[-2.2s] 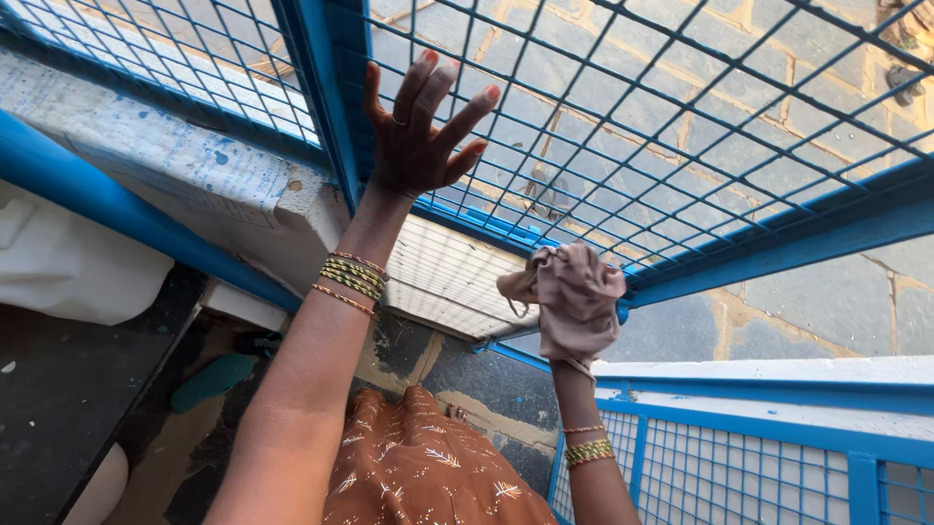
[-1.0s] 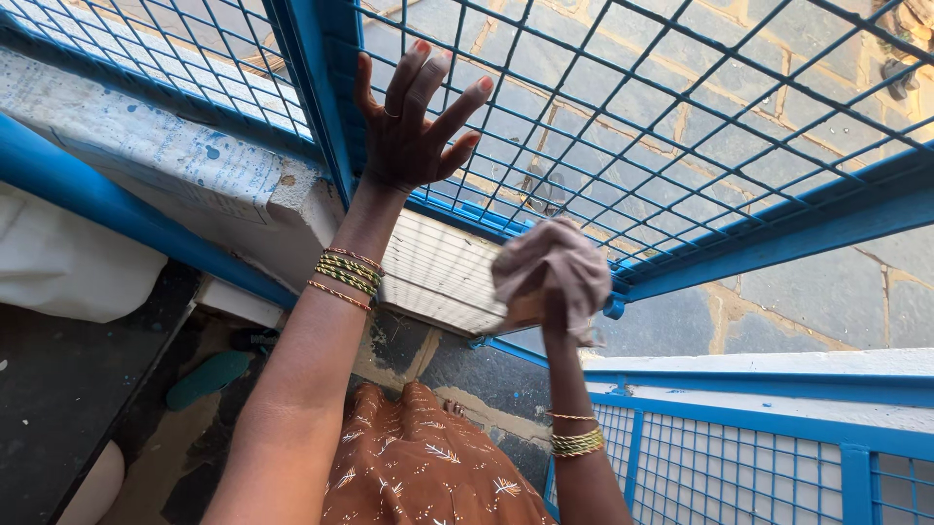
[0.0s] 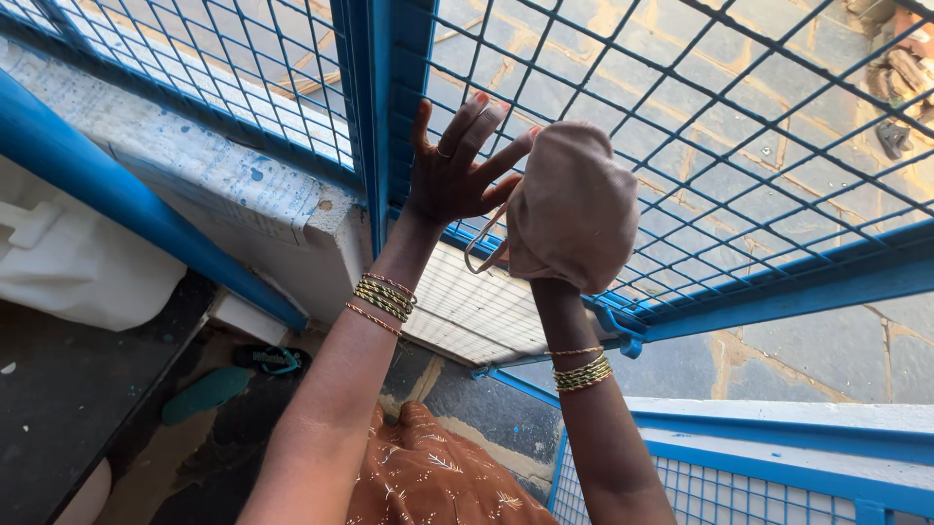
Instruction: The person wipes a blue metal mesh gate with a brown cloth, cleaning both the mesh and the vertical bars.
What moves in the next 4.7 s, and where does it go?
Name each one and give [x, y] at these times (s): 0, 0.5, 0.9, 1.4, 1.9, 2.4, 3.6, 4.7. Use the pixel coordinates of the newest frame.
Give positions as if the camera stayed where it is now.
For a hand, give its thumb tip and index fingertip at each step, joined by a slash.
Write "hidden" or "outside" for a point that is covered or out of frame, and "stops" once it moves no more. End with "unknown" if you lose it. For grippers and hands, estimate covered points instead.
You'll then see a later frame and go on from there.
brown cloth: [572, 207] [540, 265] [702, 287] [696, 379] [808, 451] outside outside outside
blue metal mesh gate: [628, 168] [628, 168] [583, 163] [639, 204] [841, 379] outside outside outside
left hand: [524, 181]/[530, 137] [492, 148]/[532, 130] [471, 166]/[507, 124] [476, 177]/[510, 144] [779, 413]/[799, 336] outside unknown
right hand: [530, 192]/[568, 165] [515, 241]/[553, 224] [640, 279]/[678, 268] [692, 352]/[725, 330] [762, 434]/[784, 380] outside/[596, 511] outside outside

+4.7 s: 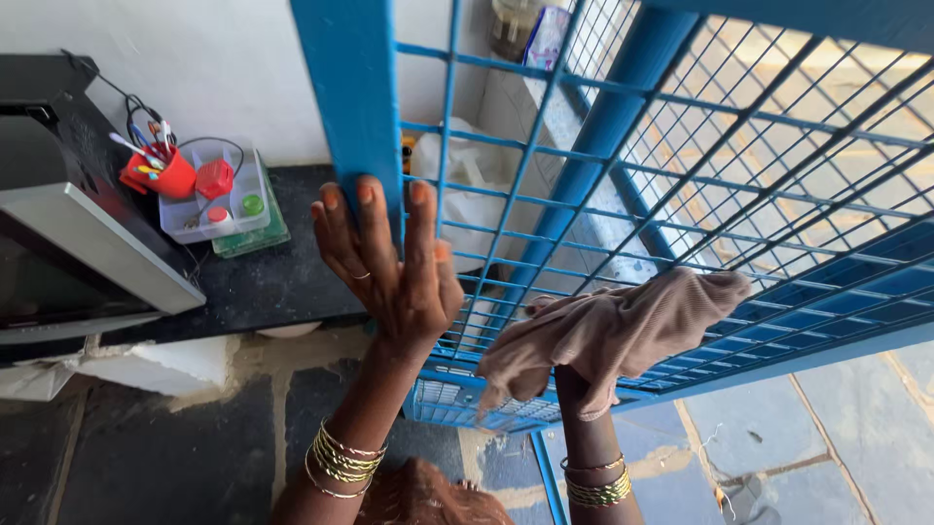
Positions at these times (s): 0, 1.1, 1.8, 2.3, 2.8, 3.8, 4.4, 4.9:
brown cloth: [613, 332] [590, 368] [577, 366] [666, 352] [636, 384] [606, 426] [696, 230] [565, 330]
blue metal mesh gate: [562, 248] [564, 245] [573, 277] stops
left hand: [438, 241]/[419, 189] [539, 288]/[558, 256] [527, 275]/[544, 247] [533, 275]/[549, 252] [538, 282]/[553, 251] [506, 372]/[495, 349] [631, 236]/[523, 159] [547, 334]/[491, 292]
right hand: [586, 316]/[603, 292] [579, 338]/[588, 320] [586, 355]/[595, 337] [657, 358]/[687, 346] [635, 343]/[670, 323] [603, 500]/[607, 400] [609, 334]/[681, 289] [564, 360]/[609, 327]

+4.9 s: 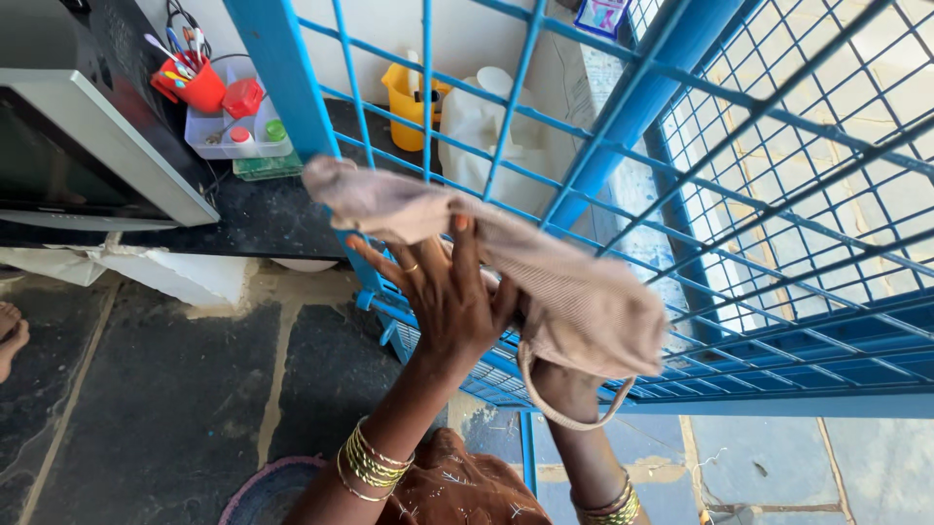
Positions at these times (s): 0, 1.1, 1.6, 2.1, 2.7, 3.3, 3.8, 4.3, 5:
brown cloth: [533, 270] [493, 307] outside outside [558, 29] outside outside outside [701, 308]
left hand: [510, 265]/[456, 209] [467, 295]/[441, 257] unknown
right hand: [533, 306]/[582, 278] [521, 334]/[555, 293] [609, 47]/outside [608, 29]/outside [540, 82]/outside [685, 31]/outside [836, 113]/outside [859, 234]/outside [715, 294]/[806, 296]

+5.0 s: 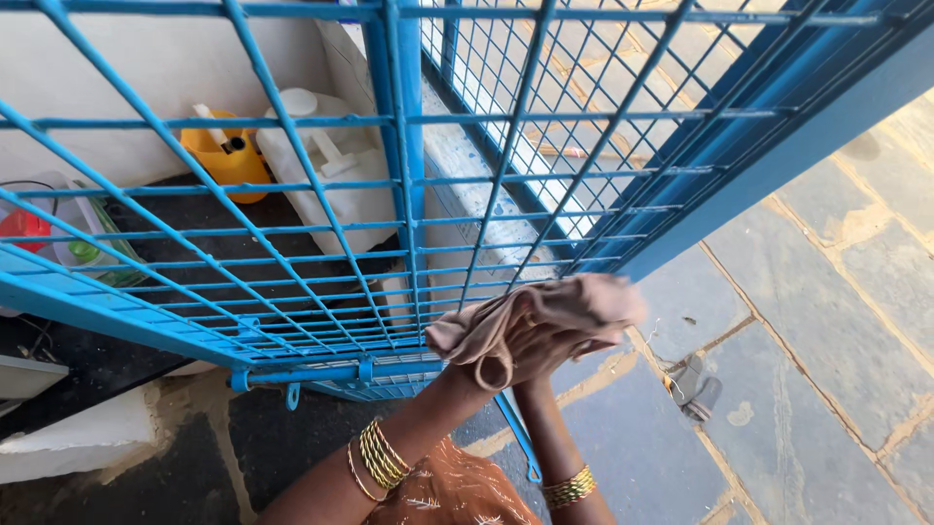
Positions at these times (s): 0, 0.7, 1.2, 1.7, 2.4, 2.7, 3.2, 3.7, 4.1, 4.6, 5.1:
brown cloth: [537, 324] [510, 298] [404, 304] [395, 369] [156, 174] [218, 192] [282, 252] [319, 330] [287, 357] [217, 400] [255, 446]
left hand: [542, 335]/[545, 304] [507, 336]/[516, 311] [377, 328]/[350, 318] [368, 398]/[344, 372] [92, 267]/outside [186, 248]/[63, 187] [268, 269]/[203, 235] [319, 345]/[291, 320] [278, 386]/[256, 367] [126, 403]/[49, 374] [163, 481]/[152, 474]
right hand: [537, 314]/[606, 290] [497, 306]/[550, 281] [419, 308]/[444, 268] [403, 377]/[408, 351] [276, 284]/[276, 235] [274, 264]/[266, 221] [330, 282]/[317, 248] [349, 344]/[330, 318] [319, 387]/[303, 363] [295, 341]/[291, 315] [291, 378]/[300, 362]

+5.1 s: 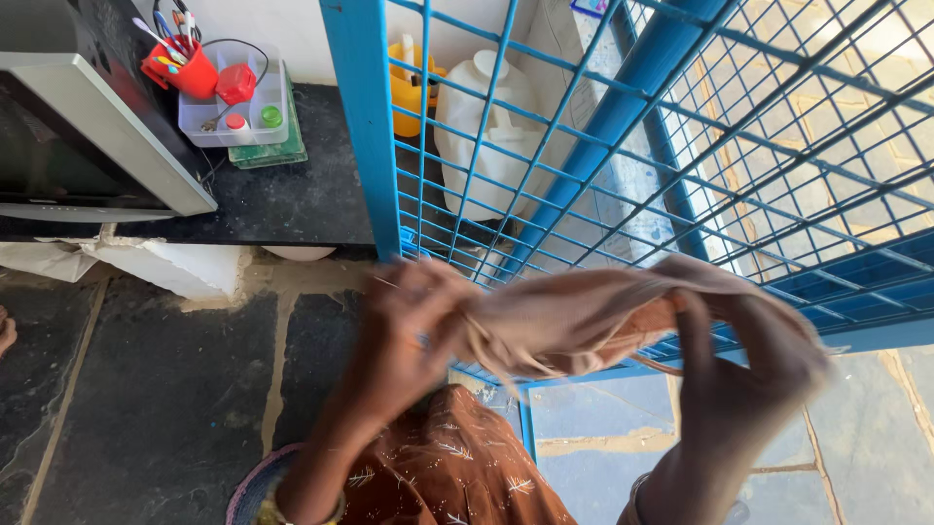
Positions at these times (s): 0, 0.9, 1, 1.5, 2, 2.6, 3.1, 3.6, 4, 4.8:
brown cloth: [584, 318] [504, 268] [498, 276] [490, 283] [566, 345] [784, 351] [789, 359] [756, 392] [711, 460] outside
left hand: [473, 314]/[467, 305] [483, 261]/[465, 226] [479, 274]/[461, 239] [467, 281]/[455, 257] [559, 352]/[560, 319] [793, 367]/[859, 342] [813, 390]/[866, 364] [772, 412]/[829, 410] [716, 477]/[770, 475] outside
right hand: [662, 281]/[673, 273] [488, 283]/[491, 255] [482, 287]/[484, 261] [474, 298]/[482, 270] [555, 352]/[585, 342] [763, 351]/[832, 355] [773, 357]/[853, 358] [764, 389]/[834, 390] [737, 455]/[757, 425] [753, 505]/[775, 486]

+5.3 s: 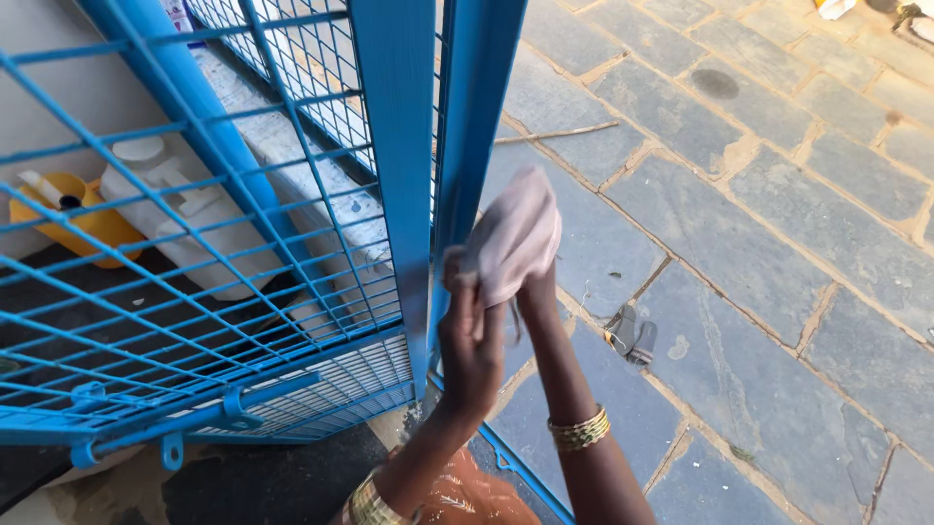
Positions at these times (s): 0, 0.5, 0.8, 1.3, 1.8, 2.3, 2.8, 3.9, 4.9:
brown cloth: [514, 238] [474, 139] [454, 199] [451, 229] [459, 184] [475, 216] [460, 260] [225, 271] [299, 254]
left hand: [503, 293]/[501, 282] [509, 177]/[467, 143] [480, 220]/[448, 197] [472, 243]/[443, 227] [491, 204]/[436, 185] [517, 250]/[465, 224] [489, 280]/[462, 265] [324, 325]/[232, 316] [317, 251]/[246, 243]
right hand: [507, 228]/[536, 193] [455, 171]/[489, 128] [460, 194]/[475, 176] [448, 232]/[449, 215] [447, 197]/[445, 176] [457, 237]/[452, 211] [453, 258]/[454, 226] [338, 284]/[337, 230] [329, 268]/[309, 223]

